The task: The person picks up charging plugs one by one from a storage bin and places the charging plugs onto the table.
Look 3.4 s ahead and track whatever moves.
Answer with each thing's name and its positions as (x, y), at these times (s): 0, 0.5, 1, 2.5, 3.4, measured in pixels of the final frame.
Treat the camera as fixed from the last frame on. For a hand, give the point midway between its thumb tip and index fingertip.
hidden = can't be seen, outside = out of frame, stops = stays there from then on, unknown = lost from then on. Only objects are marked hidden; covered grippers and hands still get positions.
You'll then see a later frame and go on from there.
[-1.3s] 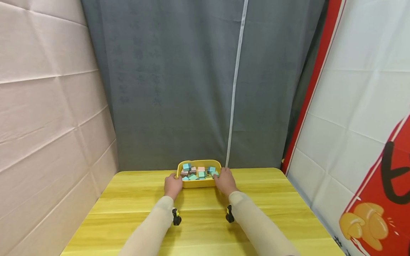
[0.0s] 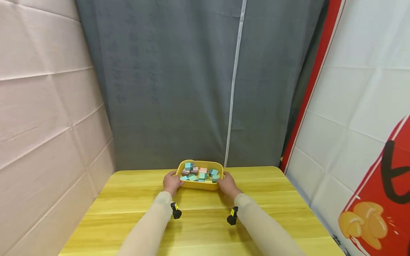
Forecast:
yellow storage bin: (200, 175) (200, 177) (200, 180) (198, 183) (196, 185)
right hand: (221, 178) (217, 184) (209, 196) (202, 186) (193, 173)

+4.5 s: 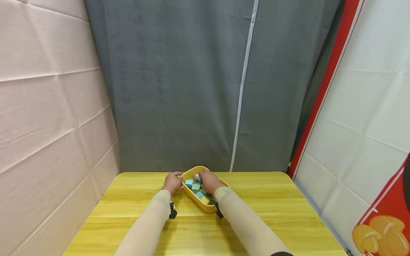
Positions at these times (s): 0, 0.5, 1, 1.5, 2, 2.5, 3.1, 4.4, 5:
blue charging plug: (201, 178) (202, 180) (202, 183) (202, 186) (196, 197) (192, 207) (185, 217) (175, 221) (175, 221)
right hand: (200, 181) (200, 183) (198, 187) (197, 190) (192, 202) (187, 212) (180, 224) (170, 226) (170, 227)

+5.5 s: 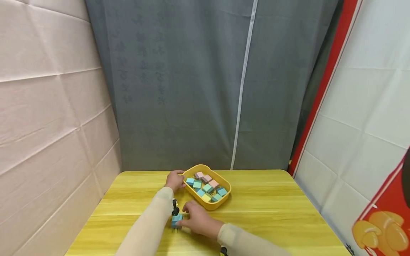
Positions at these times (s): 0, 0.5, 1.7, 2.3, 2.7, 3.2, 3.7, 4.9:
right hand: (179, 221) (197, 197) (206, 191) stops

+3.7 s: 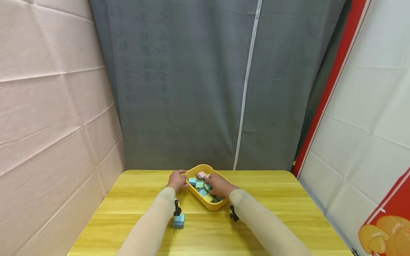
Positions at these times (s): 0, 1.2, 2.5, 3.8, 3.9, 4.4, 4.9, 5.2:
green charging plug: (208, 186) (209, 187) (199, 202) (191, 213) (190, 213) (189, 216) stops
right hand: (206, 190) (205, 192) (194, 207) (186, 220) (186, 221) (185, 223) stops

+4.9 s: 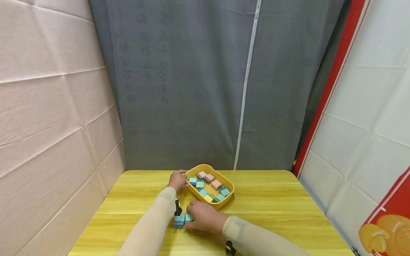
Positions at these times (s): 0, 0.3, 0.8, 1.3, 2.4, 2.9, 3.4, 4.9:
right hand: (185, 225) (185, 225) (184, 225) (185, 215) (207, 198) (209, 200) (208, 200) (205, 193)

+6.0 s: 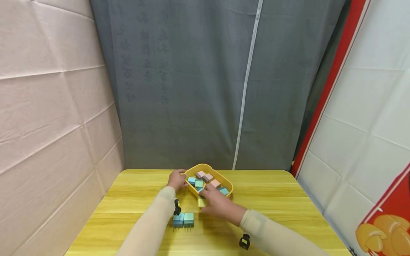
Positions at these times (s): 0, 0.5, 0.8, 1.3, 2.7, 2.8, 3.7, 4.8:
yellow charging plug: (202, 203) (200, 208) (200, 208) (199, 213) (198, 218) stops
right hand: (199, 205) (197, 210) (196, 211) (196, 216) (195, 222) (195, 222) (194, 221) (204, 195)

